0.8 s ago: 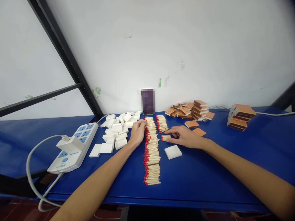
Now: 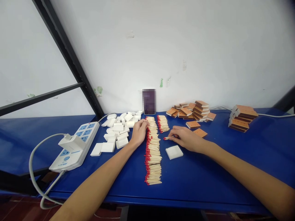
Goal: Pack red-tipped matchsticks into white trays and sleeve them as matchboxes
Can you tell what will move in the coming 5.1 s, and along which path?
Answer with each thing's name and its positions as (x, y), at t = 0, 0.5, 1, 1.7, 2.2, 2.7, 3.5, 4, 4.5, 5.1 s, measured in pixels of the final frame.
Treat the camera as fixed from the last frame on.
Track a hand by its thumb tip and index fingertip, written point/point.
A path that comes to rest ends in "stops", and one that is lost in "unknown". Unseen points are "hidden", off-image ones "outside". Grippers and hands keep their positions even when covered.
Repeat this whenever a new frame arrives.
small bunch of red-tipped matchsticks: (168, 138) (169, 138) (169, 138) (170, 137) (171, 138) (173, 148) hidden hidden (173, 151) (173, 151)
right hand: (169, 137)/(170, 140) (170, 137)/(171, 140) (171, 138)/(168, 140) (172, 137)/(174, 138) (174, 138)/(173, 140) (176, 149)/(177, 153) (166, 150)/(163, 148) (166, 151)/(165, 152) (173, 145)/(174, 147) (175, 140)/(176, 143)

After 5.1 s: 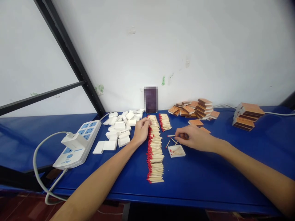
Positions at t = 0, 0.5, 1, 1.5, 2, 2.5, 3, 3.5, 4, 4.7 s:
right hand: (177, 139)/(178, 142) (176, 142)/(173, 144) (176, 149)/(177, 149) (176, 150)/(174, 148) (171, 140)/(168, 141) (176, 138)/(181, 141) (173, 135)/(173, 138) (179, 140)/(184, 143) (181, 141)/(186, 144) (176, 155)/(175, 148)

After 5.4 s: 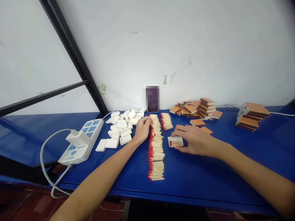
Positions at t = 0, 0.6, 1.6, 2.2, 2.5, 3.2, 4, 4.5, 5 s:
right hand: (176, 146)/(173, 139) (176, 144)/(174, 137) (171, 129)/(171, 131) (172, 133)/(174, 134) (172, 131)/(171, 132) (172, 131)/(167, 130) (173, 130)/(169, 129) stops

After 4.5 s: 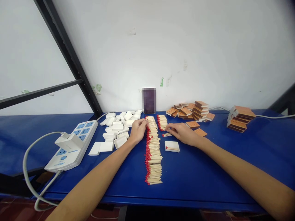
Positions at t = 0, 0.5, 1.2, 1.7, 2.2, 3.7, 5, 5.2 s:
right hand: (168, 130)/(166, 132) (168, 131)/(166, 133) (173, 134)/(169, 134) (170, 133)/(165, 133) (168, 135)/(166, 136) (169, 131)/(165, 130) stops

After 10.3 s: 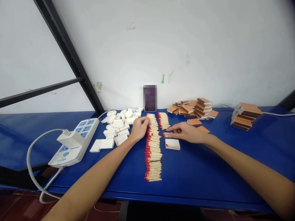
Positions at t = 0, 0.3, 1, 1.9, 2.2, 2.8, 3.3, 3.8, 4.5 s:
small bunch of red-tipped matchsticks: (168, 134) (168, 135) (168, 135) (169, 135) (169, 135) (171, 136) (172, 135) (174, 133) (173, 132)
right hand: (168, 136)/(166, 134) (168, 136)/(165, 137) (167, 136)/(166, 137) (167, 134)/(166, 134) (168, 136)/(166, 137) (168, 136)/(167, 139) (169, 135)/(169, 138) (174, 134)/(171, 135) (175, 134)/(171, 133)

